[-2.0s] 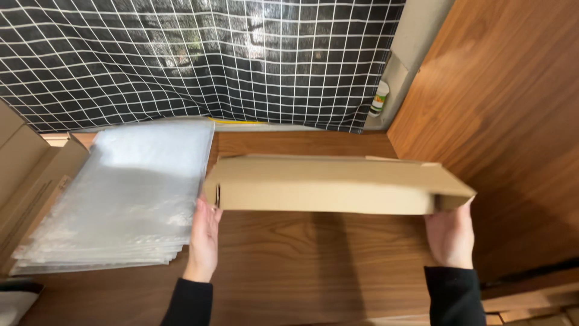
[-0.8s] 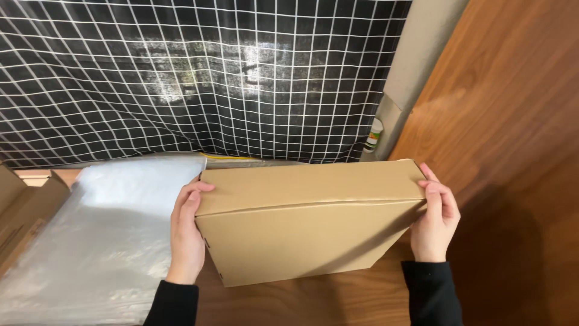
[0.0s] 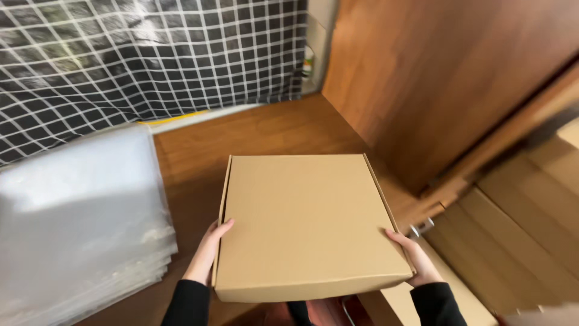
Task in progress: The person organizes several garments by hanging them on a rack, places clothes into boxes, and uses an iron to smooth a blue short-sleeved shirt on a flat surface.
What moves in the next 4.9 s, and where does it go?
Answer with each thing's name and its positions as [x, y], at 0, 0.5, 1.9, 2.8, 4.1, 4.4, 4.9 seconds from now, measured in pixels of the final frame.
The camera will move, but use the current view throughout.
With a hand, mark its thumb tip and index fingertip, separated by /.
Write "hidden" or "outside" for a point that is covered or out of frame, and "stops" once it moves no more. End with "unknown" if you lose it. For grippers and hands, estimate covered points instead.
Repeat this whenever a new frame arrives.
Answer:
flat cardboard box: [308, 226] [379, 273] outside outside hidden hidden hidden
left hand: [228, 223]/[232, 217] [303, 253]/[304, 237] outside [416, 259]/[413, 257] [245, 273]/[236, 263] outside outside
right hand: [385, 234]/[374, 239] outside outside outside [413, 197]/[403, 192] [353, 199]/[341, 196] [263, 305]/[250, 310]

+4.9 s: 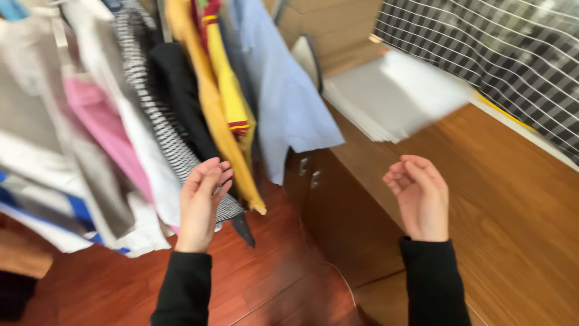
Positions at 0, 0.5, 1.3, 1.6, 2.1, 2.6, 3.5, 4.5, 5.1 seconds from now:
light blue short-sleeved shirt: [282, 95] [282, 95] [282, 95] [282, 95] [282, 95] [282, 95] [290, 80] [303, 123] [278, 125]
green plastic hanger: hidden outside outside outside outside outside outside [265, 45] outside
left hand: [216, 174]/[216, 163] [116, 205]/[119, 193] [63, 236]/[67, 221] [109, 214]/[110, 201] [184, 171]/[186, 165] [166, 32]/[162, 20] [242, 5]/outside [292, 84]/[285, 76] [257, 59]/[253, 75]
right hand: [408, 166]/[402, 161] [316, 161]/[311, 158] [275, 157]/[270, 153] [298, 149]/[294, 143] [334, 143]/[329, 144] [323, 27]/[320, 23] outside [253, 35]/[254, 40] outside

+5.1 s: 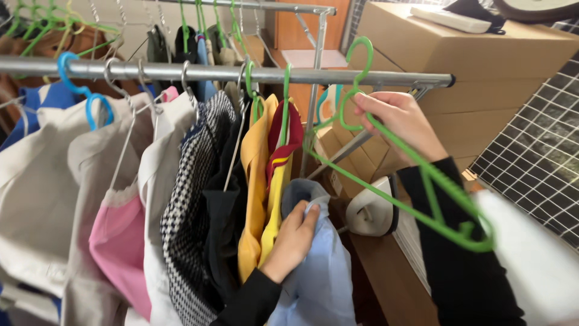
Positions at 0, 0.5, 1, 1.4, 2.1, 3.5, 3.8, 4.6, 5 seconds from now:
light blue short-sleeved shirt: [317, 267] [319, 278] [343, 296] outside outside outside outside outside outside
green plastic hanger: [389, 168] [339, 156] [330, 152] stops
left hand: [313, 207]/[304, 224] [318, 231]/[298, 231] [340, 253]/[331, 251] [394, 303]/[392, 304] outside outside outside/[460, 325] [578, 285]/[559, 272] [565, 282]/[545, 268]
right hand: [352, 97]/[349, 117] [338, 124]/[336, 133] [382, 263]/[380, 254] [458, 315]/[448, 304] outside unknown

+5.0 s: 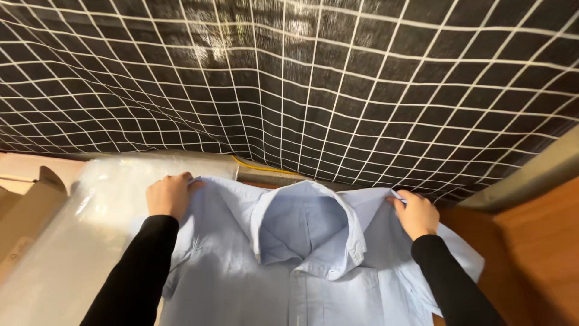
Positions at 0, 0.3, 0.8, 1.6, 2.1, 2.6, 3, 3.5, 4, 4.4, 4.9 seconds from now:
light blue short-sleeved shirt: [303, 276] [297, 272] [297, 276] [292, 281] [298, 309] [304, 320] [317, 308] stops
white clothes iron: outside outside outside outside outside outside outside outside outside outside [155, 263]
left hand: [200, 186]/[186, 185] [162, 223]/[144, 213] [240, 223]/[220, 218] [260, 311]/[254, 281] outside outside outside outside outside outside [168, 221]/[162, 237]
right hand: [391, 202]/[393, 196] [418, 238]/[427, 240] [361, 240]/[370, 229] [323, 302]/[326, 280] outside outside outside outside outside outside/[223, 305] [199, 317]/[200, 292]

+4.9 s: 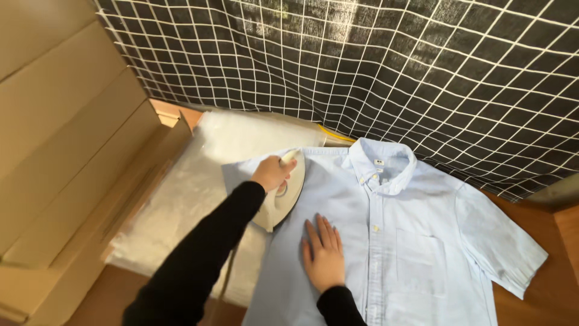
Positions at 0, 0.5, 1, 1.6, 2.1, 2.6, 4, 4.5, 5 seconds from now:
white clothes iron: [281, 192] [220, 192] [239, 178] [265, 181] [216, 230] outside [352, 197] [354, 202] [311, 189]
left hand: [291, 163]/[282, 175] [228, 165]/[220, 176] [220, 146]/[231, 155] [226, 200]/[235, 179] [184, 220]/[192, 204] [210, 305]/[223, 284] [283, 191]/[285, 175] [344, 187]/[343, 184] [324, 179]/[314, 182]
right hand: [303, 243]/[305, 223] [306, 241]/[306, 223] [232, 177]/[254, 152] [257, 179]/[286, 170] [214, 226]/[234, 210] outside [349, 185]/[366, 183] [381, 230]/[383, 219] [378, 233]/[380, 221]

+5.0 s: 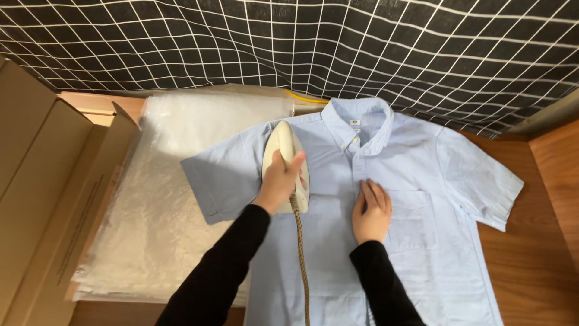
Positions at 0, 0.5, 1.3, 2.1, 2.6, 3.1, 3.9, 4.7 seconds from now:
white clothes iron: [285, 168] [282, 169] [335, 264] [323, 254] [286, 264] [287, 288] outside outside
left hand: [297, 156]/[287, 159] [253, 218]/[255, 200] [248, 222]/[249, 203] [343, 252]/[324, 238] [259, 271]/[257, 265] outside/[247, 320] [246, 325]/[246, 315] outside
right hand: [360, 197]/[360, 184] [276, 158]/[296, 142] [333, 266]/[352, 238] [373, 266]/[375, 248] [345, 251]/[353, 233] [286, 281]/[292, 248] outside/[361, 322] outside

